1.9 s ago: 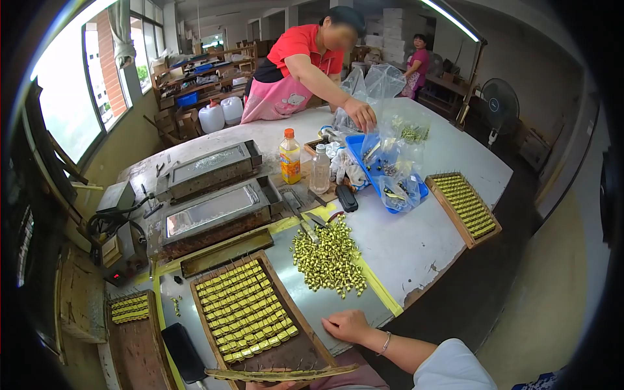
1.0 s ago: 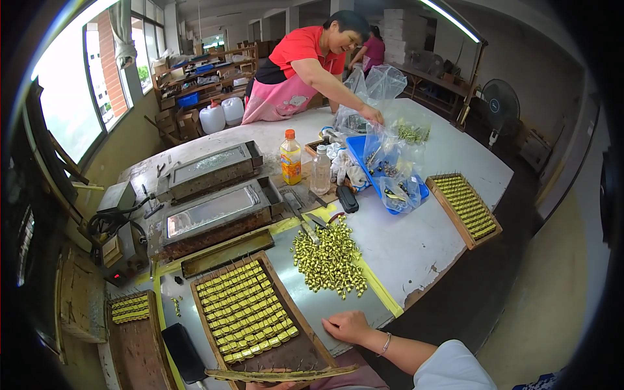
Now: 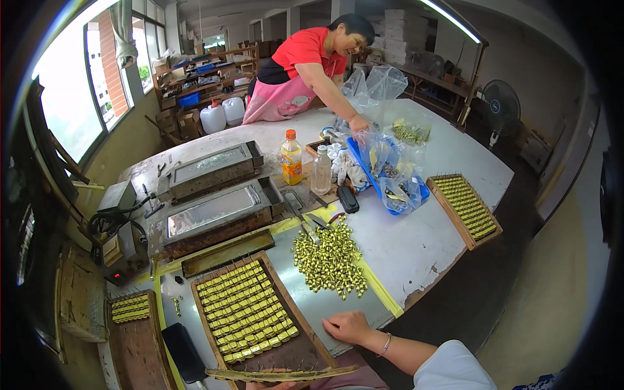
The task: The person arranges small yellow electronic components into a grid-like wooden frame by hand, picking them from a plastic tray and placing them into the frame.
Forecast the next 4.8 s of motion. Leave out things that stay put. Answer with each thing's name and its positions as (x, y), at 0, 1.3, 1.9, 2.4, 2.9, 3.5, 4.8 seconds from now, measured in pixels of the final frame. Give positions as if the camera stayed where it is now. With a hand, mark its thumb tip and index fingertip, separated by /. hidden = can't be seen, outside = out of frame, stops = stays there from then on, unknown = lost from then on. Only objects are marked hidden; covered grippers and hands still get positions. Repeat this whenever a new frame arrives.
yellow-taped wooden holder stick: (281, 375) (280, 373) (281, 373) (281, 374) (280, 375) (278, 373) outside
row of yellow components with wire leads: (267, 377) (267, 375) (267, 375) (267, 376) (267, 378) (264, 376) outside
left hand: (290, 382)/(284, 370) (291, 380)/(285, 367) (291, 380)/(285, 367) (290, 379)/(283, 367) (292, 380)/(285, 367) (290, 378)/(284, 366) outside/(203, 388)

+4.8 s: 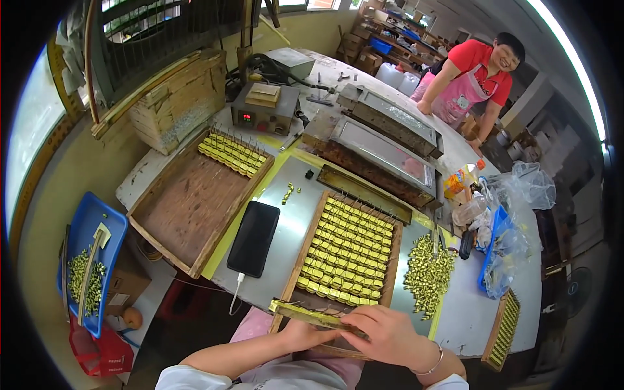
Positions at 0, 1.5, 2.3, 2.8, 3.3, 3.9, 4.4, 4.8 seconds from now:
yellow-taped wooden holder stick: (327, 321) (371, 177) (386, 158) (377, 174) (374, 173) (387, 148) (385, 140) (385, 141)
row of yellow components with wire leads: (314, 313) (363, 177) (378, 160) (370, 174) (367, 174) (380, 149) (379, 141) (379, 143)
left hand: (340, 332)/(342, 319) (354, 289)/(358, 284) (361, 290)/(366, 285) (361, 290)/(366, 284) (361, 288)/(365, 282) (359, 286)/(364, 282) (360, 282)/(364, 278) (360, 281)/(364, 277)
right hand: (346, 336)/(345, 318) (380, 182)/(378, 180) (396, 166)/(395, 160) (386, 179)/(385, 175) (384, 179)/(382, 176) (398, 155)/(396, 150) (396, 147)/(395, 142) (396, 148)/(394, 143)

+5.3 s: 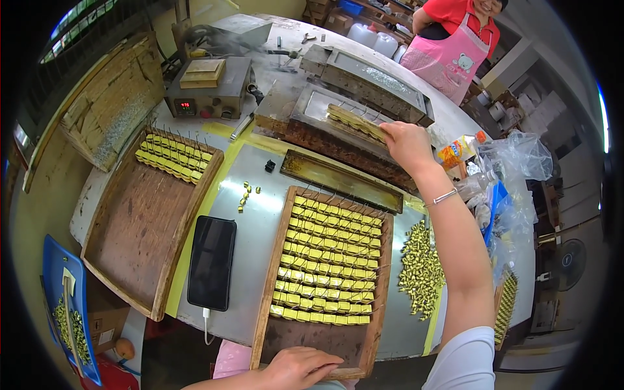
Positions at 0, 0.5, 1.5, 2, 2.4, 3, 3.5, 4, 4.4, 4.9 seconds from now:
yellow-taped wooden holder stick: (368, 124) (368, 124) (396, 127) (458, 215) (490, 258) (466, 233) (433, 185) (407, 125) stops
row of yellow components with wire leads: (357, 127) (358, 127) (383, 132) (440, 219) (481, 254) (455, 215) (427, 163) (403, 114) stops
left hand: (336, 368)/(342, 360) (338, 368)/(343, 360) (347, 379)/(353, 371) outside/(393, 388) (406, 356)/(404, 334) (385, 233)/(396, 235) (385, 165)/(385, 173) (358, 106)/(352, 97) (356, 106)/(350, 94) (358, 104)/(356, 93)
right hand: (387, 135)/(383, 129) (387, 134)/(383, 129) (416, 143)/(410, 132) (471, 224)/(465, 213) (495, 268)/(493, 256) (476, 253)/(479, 228) (481, 194)/(477, 187) (449, 150)/(451, 147) (439, 148)/(443, 144) (443, 148)/(446, 143)

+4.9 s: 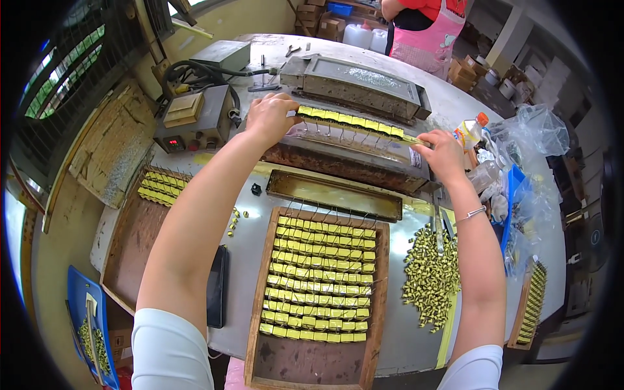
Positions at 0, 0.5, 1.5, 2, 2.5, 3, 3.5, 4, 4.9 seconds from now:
yellow-taped wooden holder stick: (357, 129) (343, 195) (121, 366) (79, 257) (103, 252) (103, 258) (115, 286) outside (459, 382)
row of yellow components with wire leads: (351, 120) (341, 156) (199, 290) (153, 213) (154, 226) (146, 226) (145, 221) (147, 230) (150, 233)
left hand: (298, 120)/(296, 108) (260, 173)/(261, 177) (113, 356)/(104, 345) (102, 340)/(97, 334) (104, 329)/(99, 324) (116, 274)/(111, 273) (122, 280)/(116, 277) (151, 318)/(140, 314) (205, 347)/(184, 346)
right hand: (415, 147)/(421, 140) (431, 209)/(430, 202) outside (89, 284)/(111, 295) (108, 265)/(128, 267) (110, 270)/(126, 267) (130, 308)/(150, 308) outside outside

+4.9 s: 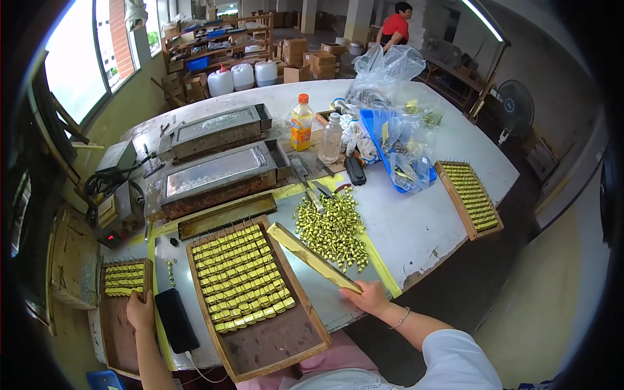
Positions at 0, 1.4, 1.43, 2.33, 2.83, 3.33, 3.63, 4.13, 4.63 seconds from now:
yellow-taped wooden holder stick: (317, 261) (301, 273) (301, 273) (304, 274) (306, 274) (300, 278) stops
left hand: (148, 293)/(140, 300) (134, 303)/(122, 297) (134, 303)/(122, 297) (135, 304)/(122, 299) stops
right hand: (340, 293)/(355, 292) (323, 310)/(338, 308) (323, 310)/(338, 308) (327, 311)/(343, 309) (329, 311)/(344, 308) (322, 313)/(337, 313) stops

